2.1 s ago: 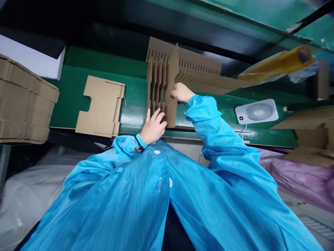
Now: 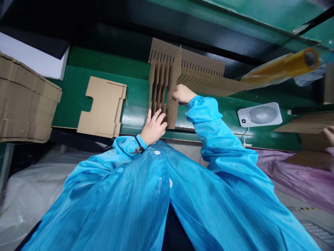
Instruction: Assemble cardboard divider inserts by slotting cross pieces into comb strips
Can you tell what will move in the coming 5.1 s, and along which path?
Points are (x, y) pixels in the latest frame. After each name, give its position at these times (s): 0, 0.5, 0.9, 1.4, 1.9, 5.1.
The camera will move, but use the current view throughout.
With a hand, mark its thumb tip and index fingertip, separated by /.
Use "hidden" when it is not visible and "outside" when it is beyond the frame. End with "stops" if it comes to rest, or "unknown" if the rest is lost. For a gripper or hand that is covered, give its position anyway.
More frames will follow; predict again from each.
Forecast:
notched cardboard cross piece: (103, 106) (103, 106) (103, 106) (105, 109) (101, 107) (177, 89)
left hand: (164, 127)/(165, 127) (164, 127)/(165, 127) (166, 128)/(166, 125) (96, 129)/(78, 129) (87, 127)/(72, 125) (165, 127)/(169, 123)

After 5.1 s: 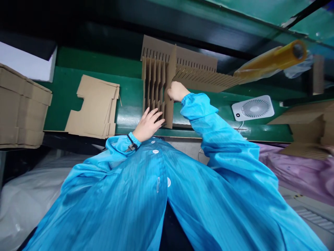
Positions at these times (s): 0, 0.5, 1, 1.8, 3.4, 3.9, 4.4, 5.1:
notched cardboard cross piece: (94, 106) (94, 106) (94, 106) (96, 111) hidden hidden (183, 83) (178, 85)
left hand: (160, 125)/(164, 121) (159, 125)/(163, 121) (160, 125)/(164, 122) (81, 130)/(69, 129) (165, 128)/(169, 123) (163, 125)/(170, 123) stops

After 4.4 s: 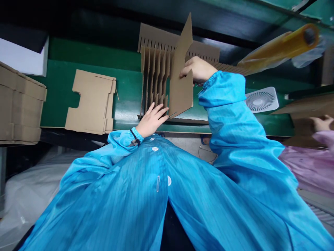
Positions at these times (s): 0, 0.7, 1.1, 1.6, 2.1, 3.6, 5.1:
notched cardboard cross piece: (181, 73) (176, 77) (176, 77) (177, 77) (171, 85) (170, 81) (170, 81)
notched cardboard cross piece: (91, 101) (91, 101) (91, 101) (91, 101) (91, 101) (117, 87) hidden
left hand: (162, 120)/(168, 117) (162, 119)/(168, 117) (162, 119)/(168, 117) (162, 119)/(167, 117) (161, 120)/(168, 118) (110, 131)/(110, 125) (166, 120)/(171, 113)
right hand: (179, 79)/(182, 79) (172, 88)/(173, 85) (173, 89)/(173, 88) (176, 88)/(174, 88) (170, 94)/(166, 97) (141, 88)/(139, 87) unknown

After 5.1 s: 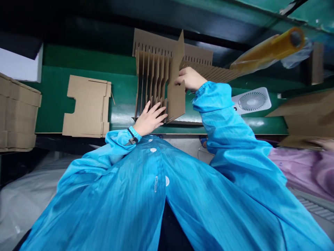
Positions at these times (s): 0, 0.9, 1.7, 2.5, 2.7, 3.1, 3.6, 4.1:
notched cardboard cross piece: hidden (173, 83) (173, 83) (172, 87) (169, 90) stops
notched cardboard cross piece: (88, 105) (88, 105) (88, 105) (88, 105) (88, 105) (88, 105) (93, 109) (80, 103)
left hand: (162, 123)/(167, 116) (162, 123)/(166, 116) (161, 123)/(167, 117) (158, 121)/(167, 119) (159, 122)/(167, 119) (112, 110)/(109, 101) (78, 132)/(68, 132) (57, 126)/(45, 128)

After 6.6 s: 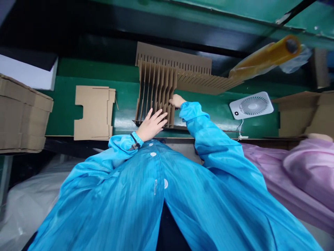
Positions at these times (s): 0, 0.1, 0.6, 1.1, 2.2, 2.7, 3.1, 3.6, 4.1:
notched cardboard cross piece: (94, 112) (94, 112) (97, 114) (94, 108) hidden (181, 91) (176, 97) stops
notched cardboard cross piece: hidden hidden hidden (89, 112) (89, 112) (89, 112) (89, 112) (97, 114) (90, 112)
left hand: (162, 128)/(167, 122) (158, 126)/(162, 118) (85, 135)/(73, 136) (87, 131)/(81, 127) (164, 129)/(170, 124) (164, 129)/(170, 123) (165, 130)/(170, 124) (84, 128)/(64, 128) (74, 131)/(61, 132)

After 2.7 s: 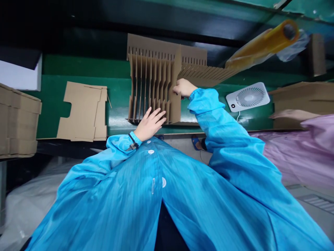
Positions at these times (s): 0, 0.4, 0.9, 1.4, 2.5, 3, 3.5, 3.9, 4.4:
notched cardboard cross piece: (176, 85) (171, 92) stops
notched cardboard cross piece: (82, 112) (82, 112) (91, 113) (83, 112) (205, 81) (191, 83) (181, 84) (180, 86) (174, 91)
left hand: (160, 126)/(166, 120) (161, 127)/(166, 121) (78, 129)/(57, 129) (68, 132)/(53, 134) (163, 129)/(168, 120) (162, 128)/(168, 120) unknown
right hand: (174, 93)/(173, 95) (161, 93)/(162, 92) (180, 102)/(178, 97) (173, 111)/(173, 102) (201, 79)/(201, 79) unknown

